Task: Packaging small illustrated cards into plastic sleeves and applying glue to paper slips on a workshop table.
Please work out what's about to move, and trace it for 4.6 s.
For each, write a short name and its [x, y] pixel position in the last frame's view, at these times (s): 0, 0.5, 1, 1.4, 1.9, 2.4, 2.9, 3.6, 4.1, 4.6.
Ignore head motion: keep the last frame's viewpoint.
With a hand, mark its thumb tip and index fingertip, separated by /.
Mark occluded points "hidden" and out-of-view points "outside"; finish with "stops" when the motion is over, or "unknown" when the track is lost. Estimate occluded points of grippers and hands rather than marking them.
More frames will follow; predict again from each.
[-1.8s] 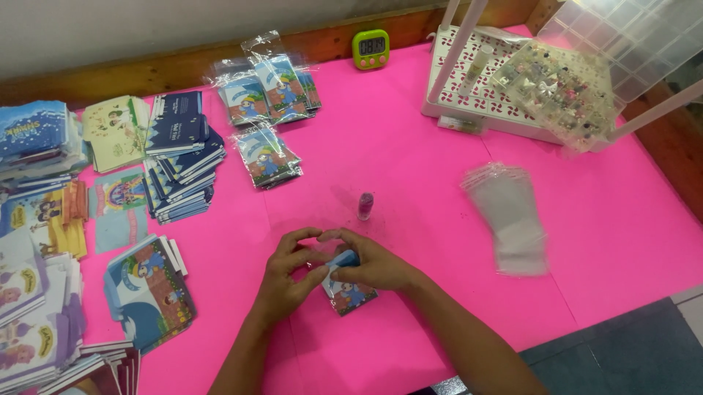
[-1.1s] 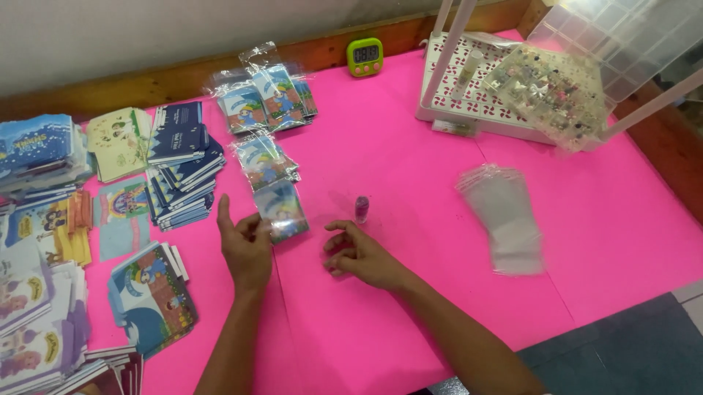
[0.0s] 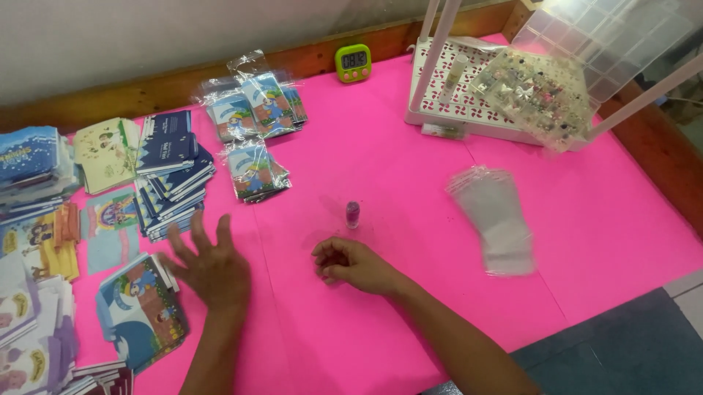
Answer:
illustrated card with white back: [144, 308] [136, 302] [302, 267] [304, 275] [306, 281] [318, 289] [316, 295] [324, 300] stops
purple glue stick: [353, 215] [353, 215] [353, 215] [353, 215] [353, 215] [353, 218] [326, 250] [324, 256] [319, 264] [331, 250]
left hand: [222, 226]/[219, 223] [167, 282]/[165, 246] [273, 263]/[253, 231] [278, 264]/[281, 242] [287, 257]/[294, 248] [299, 265]/[304, 255] [304, 278]/[289, 245] [315, 293]/[303, 260] [316, 292]/[308, 256] [315, 293]/[308, 262]
right hand: [325, 272]/[313, 256] [327, 270]/[314, 260] [322, 257]/[315, 243] [338, 251]/[333, 246] [325, 263]/[327, 254] [348, 227]/[355, 197] [327, 256]/[324, 233] [323, 267]/[322, 244] [314, 270]/[305, 253] [330, 255]/[321, 242]

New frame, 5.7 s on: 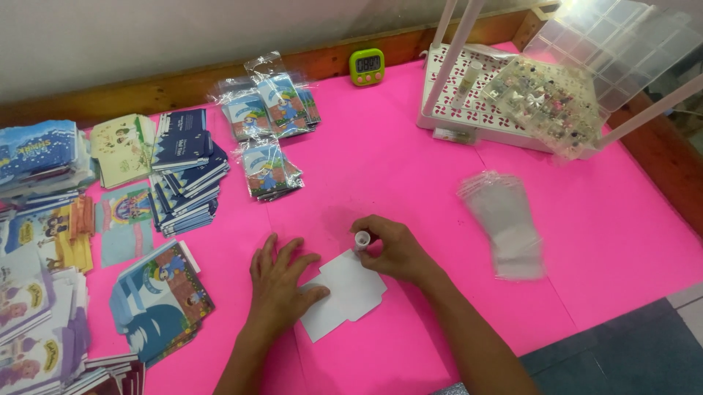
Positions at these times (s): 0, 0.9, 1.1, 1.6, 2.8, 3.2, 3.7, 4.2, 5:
purple glue stick: [362, 240] [378, 267] [382, 269] [383, 280] [381, 204] stops
left hand: [325, 291]/[318, 261] [324, 292]/[316, 262] [322, 292]/[316, 262] [323, 292]/[316, 262] [320, 281]/[323, 263] [320, 281]/[323, 265] [320, 279]/[322, 266] [313, 275]/[332, 268] [325, 276]/[343, 260]
right hand: [361, 250]/[354, 234] [383, 280]/[373, 272] [386, 282]/[378, 275] [391, 290]/[381, 286] [380, 214]/[379, 198] [380, 213]/[382, 200] [371, 262]/[366, 266] [375, 265]/[366, 266] [360, 263]/[348, 263]

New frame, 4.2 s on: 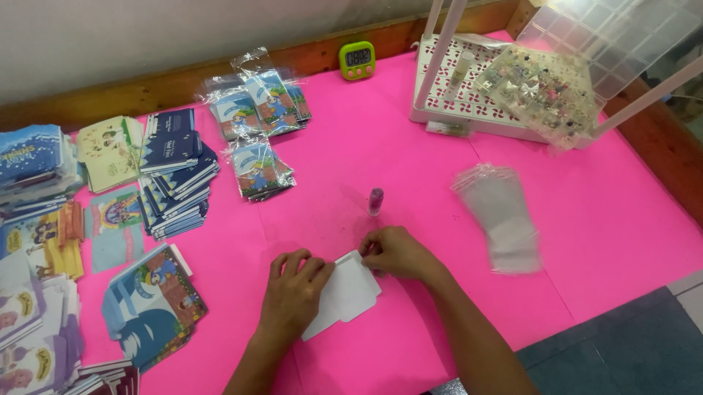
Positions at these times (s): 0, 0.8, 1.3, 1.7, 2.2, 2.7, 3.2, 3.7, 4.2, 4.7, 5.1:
illustrated card with white back: [339, 294] [344, 294] [344, 294] [342, 294] [334, 296] [331, 296] [350, 287] stops
left hand: [310, 274]/[328, 266] [321, 275]/[339, 258] [316, 279]/[325, 271] [320, 298]/[320, 271] [315, 296]/[307, 265] [315, 290]/[306, 262] [328, 288]/[333, 260] [336, 282]/[343, 270] [340, 310]/[342, 259] [346, 315]/[343, 259] [344, 315]/[342, 256]
right hand: [372, 262]/[363, 263] [357, 260]/[345, 261] [366, 279]/[349, 258] [373, 297]/[351, 256] [371, 297]/[350, 256] [369, 295]/[349, 256] [363, 291]/[350, 255] [353, 267]/[354, 250] [355, 268]/[355, 252] [348, 272]/[349, 249] [360, 269]/[359, 259]

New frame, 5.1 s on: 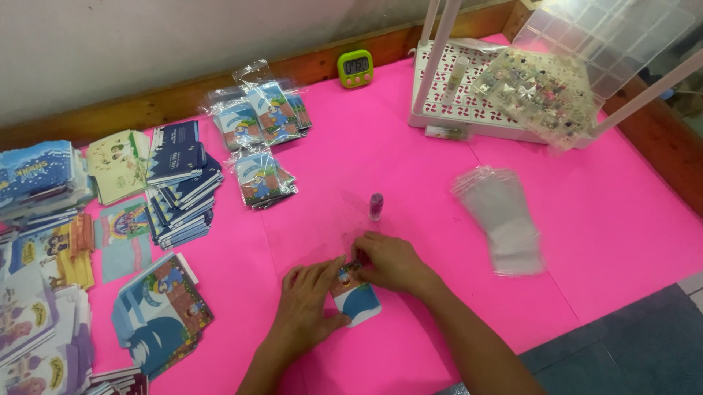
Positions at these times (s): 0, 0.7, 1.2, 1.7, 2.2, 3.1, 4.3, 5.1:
illustrated card with white back: [355, 296] [322, 246] [316, 251] [314, 251] [313, 253] [319, 255] [296, 240] [304, 243]
clear plastic sleeve: hidden hidden hidden [488, 205] [410, 272] [349, 282] [340, 287] [344, 281]
left hand: [346, 319]/[342, 261] [305, 272]/[304, 255] [299, 263]/[296, 252] [295, 263]/[294, 251] [309, 271]/[317, 263] [318, 273]/[324, 273] [294, 267]/[300, 256] [305, 269]/[266, 233]
right hand: [361, 273]/[360, 263] [335, 268]/[342, 272] [436, 194]/[452, 175] [455, 203]/[444, 187] [386, 256]/[368, 251] [333, 263]/[329, 242] [332, 262]/[328, 267] [334, 258]/[329, 242]

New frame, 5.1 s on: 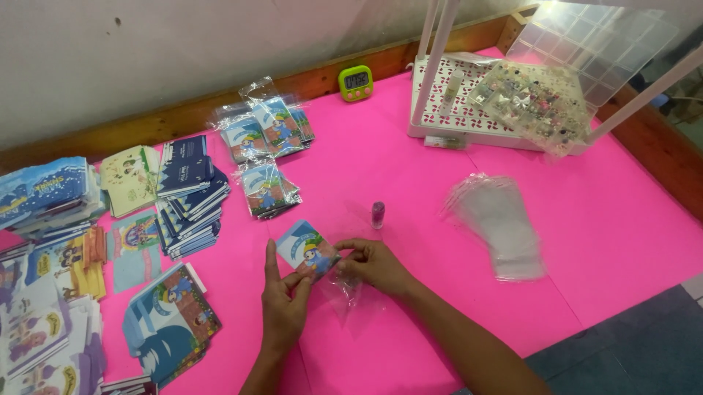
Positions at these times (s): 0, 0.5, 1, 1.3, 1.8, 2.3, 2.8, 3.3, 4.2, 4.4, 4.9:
illustrated card with white back: [308, 251] [304, 270] [305, 271] [311, 278] [322, 280] [337, 284] [339, 285] [341, 284] [354, 298] [353, 297] [345, 277]
clear plastic sleeve: [347, 289] [347, 295] [345, 293] [352, 297] [339, 295] [342, 291] [340, 288] [340, 284] [350, 294] [350, 293] [342, 271]
left hand: [308, 277]/[270, 242] [300, 272]/[284, 251] [302, 275]/[277, 258] [307, 279]/[293, 259] [298, 274]/[300, 260] [324, 287]/[316, 260] [322, 287]/[317, 270] [311, 282]/[315, 271] [325, 288]/[328, 276] [327, 289]/[329, 274] [336, 293]/[305, 249]
right hand: [337, 266]/[331, 250] [335, 276]/[329, 271] [335, 273]/[332, 265] [336, 270]/[334, 264] [336, 281]/[329, 261] [337, 276]/[328, 258] [338, 293]/[327, 279] [339, 292]/[329, 285] [338, 283]/[322, 272] [337, 281]/[321, 270] [343, 251]/[342, 256]

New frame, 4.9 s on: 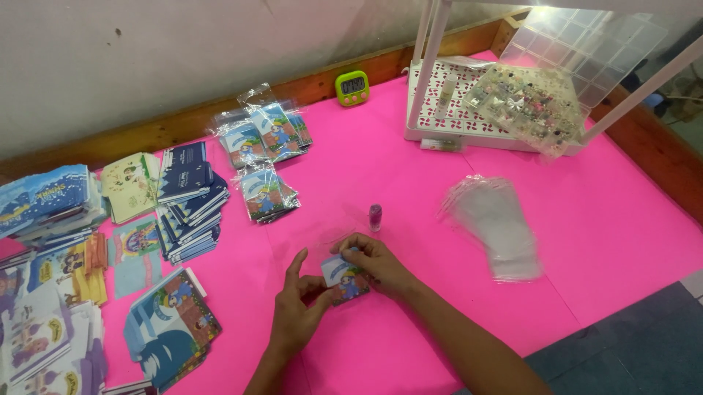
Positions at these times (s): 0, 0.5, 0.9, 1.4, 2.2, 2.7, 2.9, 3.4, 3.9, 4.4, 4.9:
illustrated card with white back: [345, 278] [254, 194] [268, 189] stops
purple glue stick: [375, 218] [375, 218] [375, 218] [375, 218] [375, 218] [375, 218] [375, 218] [375, 218] [375, 218] [375, 218] [348, 240]
clear plastic sleeve: [342, 271] [252, 188] [266, 184] stops
illustrated card with white back: [172, 327] [172, 327] [172, 327] [172, 327] [294, 309] [328, 288] [331, 289] [332, 290] [336, 289] [337, 289] [331, 290]
left hand: [336, 293]/[305, 250] [242, 205]/[206, 188] [247, 199]/[215, 170] [223, 254]/[199, 233] [280, 299]/[279, 275] [301, 273]/[304, 261] [303, 272]/[308, 273] [314, 278]/[321, 266] [309, 282]/[325, 258] [314, 280]/[330, 257] [301, 274]/[310, 244]
right hand: [343, 252]/[342, 256] [336, 267]/[329, 250] [336, 269]/[329, 253] [335, 269]/[326, 256] [337, 257]/[329, 245] [343, 267]/[336, 239] [347, 264]/[338, 244] [344, 265]/[335, 245] [408, 204]/[413, 198] [373, 227]/[374, 211] [353, 244]/[352, 226]

